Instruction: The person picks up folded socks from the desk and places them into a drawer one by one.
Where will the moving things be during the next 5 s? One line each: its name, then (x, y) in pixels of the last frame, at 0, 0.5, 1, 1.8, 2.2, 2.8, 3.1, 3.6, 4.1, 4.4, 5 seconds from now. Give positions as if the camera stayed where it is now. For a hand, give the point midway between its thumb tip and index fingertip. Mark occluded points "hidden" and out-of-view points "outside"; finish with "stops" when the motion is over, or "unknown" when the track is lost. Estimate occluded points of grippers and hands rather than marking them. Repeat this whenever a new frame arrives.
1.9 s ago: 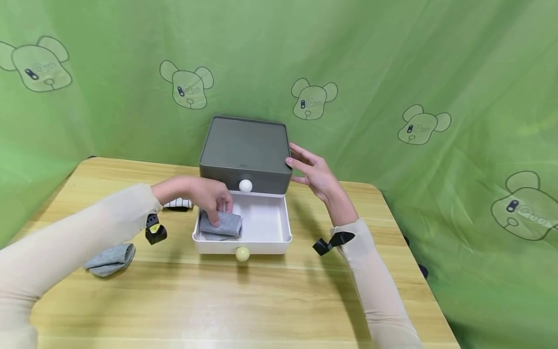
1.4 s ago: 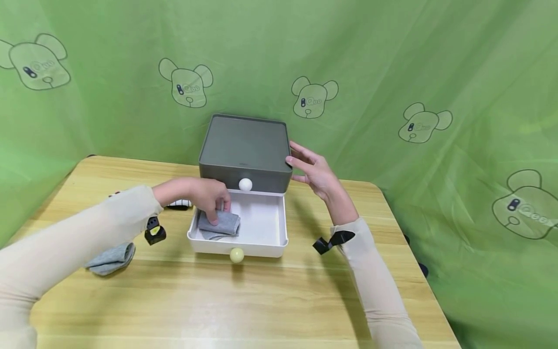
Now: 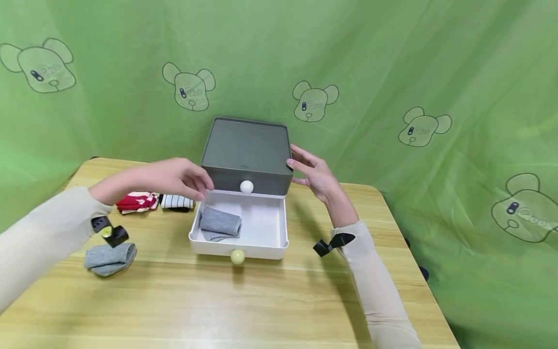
folded gray sock: (111, 259) (111, 259) (111, 259) (111, 257) (120, 251) (146, 216) (165, 201) (213, 202) (245, 210) (255, 215) (263, 227)
left hand: (221, 195) (159, 208) (140, 235) (130, 249) (138, 242) (165, 210) (183, 197) (230, 197) (261, 204) (272, 210) (281, 222)

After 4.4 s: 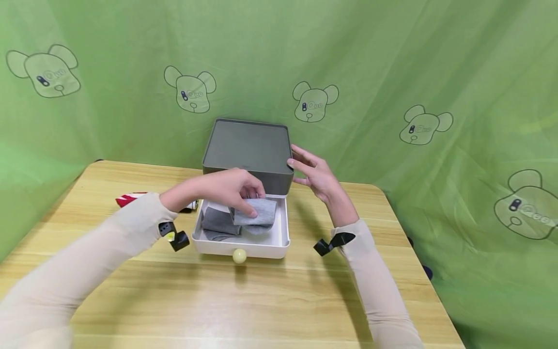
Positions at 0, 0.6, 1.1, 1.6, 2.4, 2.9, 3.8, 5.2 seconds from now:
folded gray sock: (255, 214) (264, 227) (263, 231) (263, 231) (263, 228) (263, 228) hidden hidden
white drawer with yellow knob: (242, 230) (242, 230) (242, 230) (242, 230) (242, 230) (243, 226) (246, 206) (246, 202)
left hand: (273, 209) (282, 221) (281, 226) (284, 221) (238, 270) (254, 263) (260, 220) (255, 222)

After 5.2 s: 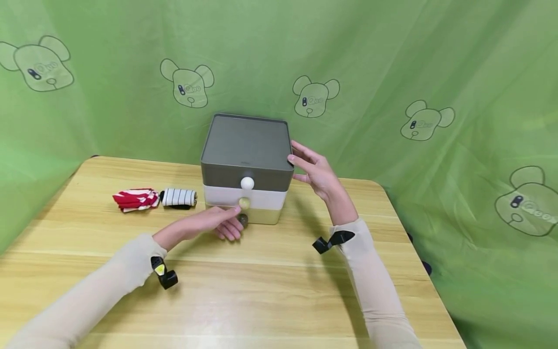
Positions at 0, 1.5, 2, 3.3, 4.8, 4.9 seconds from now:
yellow drawer with gray knob: (245, 216) (243, 223) (241, 238) (242, 246) stops
left hand: (255, 219) (259, 236) (256, 262) (233, 254) (196, 199) (196, 199)

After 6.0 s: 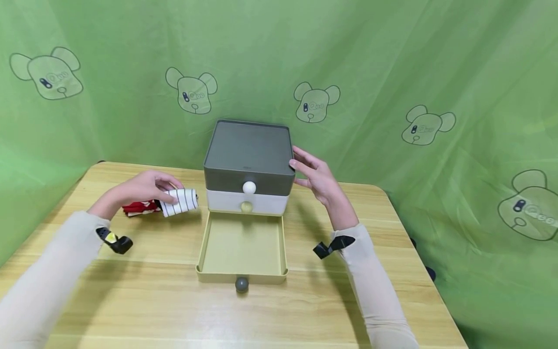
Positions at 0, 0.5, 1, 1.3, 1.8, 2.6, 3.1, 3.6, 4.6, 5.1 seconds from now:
white sock with black stripes: (179, 202) (191, 212) (227, 239) (245, 245) (262, 244) stops
left hand: (196, 196) (208, 206) (245, 231) (262, 238) (277, 237) (278, 238) (279, 236) (271, 231) (156, 165) (144, 180)

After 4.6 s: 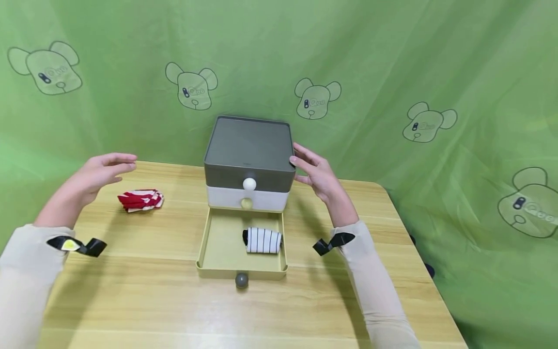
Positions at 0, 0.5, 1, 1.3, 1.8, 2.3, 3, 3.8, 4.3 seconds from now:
red and white striped sock: (141, 200) (141, 200) (141, 200) (142, 202) (141, 205) (138, 209) (159, 209) (209, 228) (221, 237)
left hand: (156, 162) (144, 177) (154, 190) (156, 193) (156, 198) (155, 202) (177, 201) (227, 218) (239, 228)

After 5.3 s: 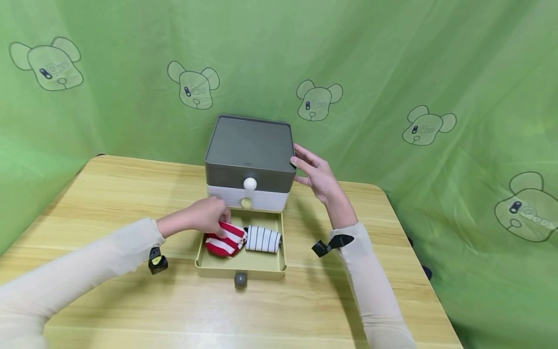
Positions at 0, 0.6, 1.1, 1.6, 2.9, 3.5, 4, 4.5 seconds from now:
yellow drawer with gray knob: (242, 245) (242, 245) (242, 245) (242, 245) (242, 245) (242, 242) (244, 240) (245, 233)
left hand: (241, 231) (241, 234) (242, 233) (245, 232) (250, 291) (252, 282) (256, 277) (259, 261)

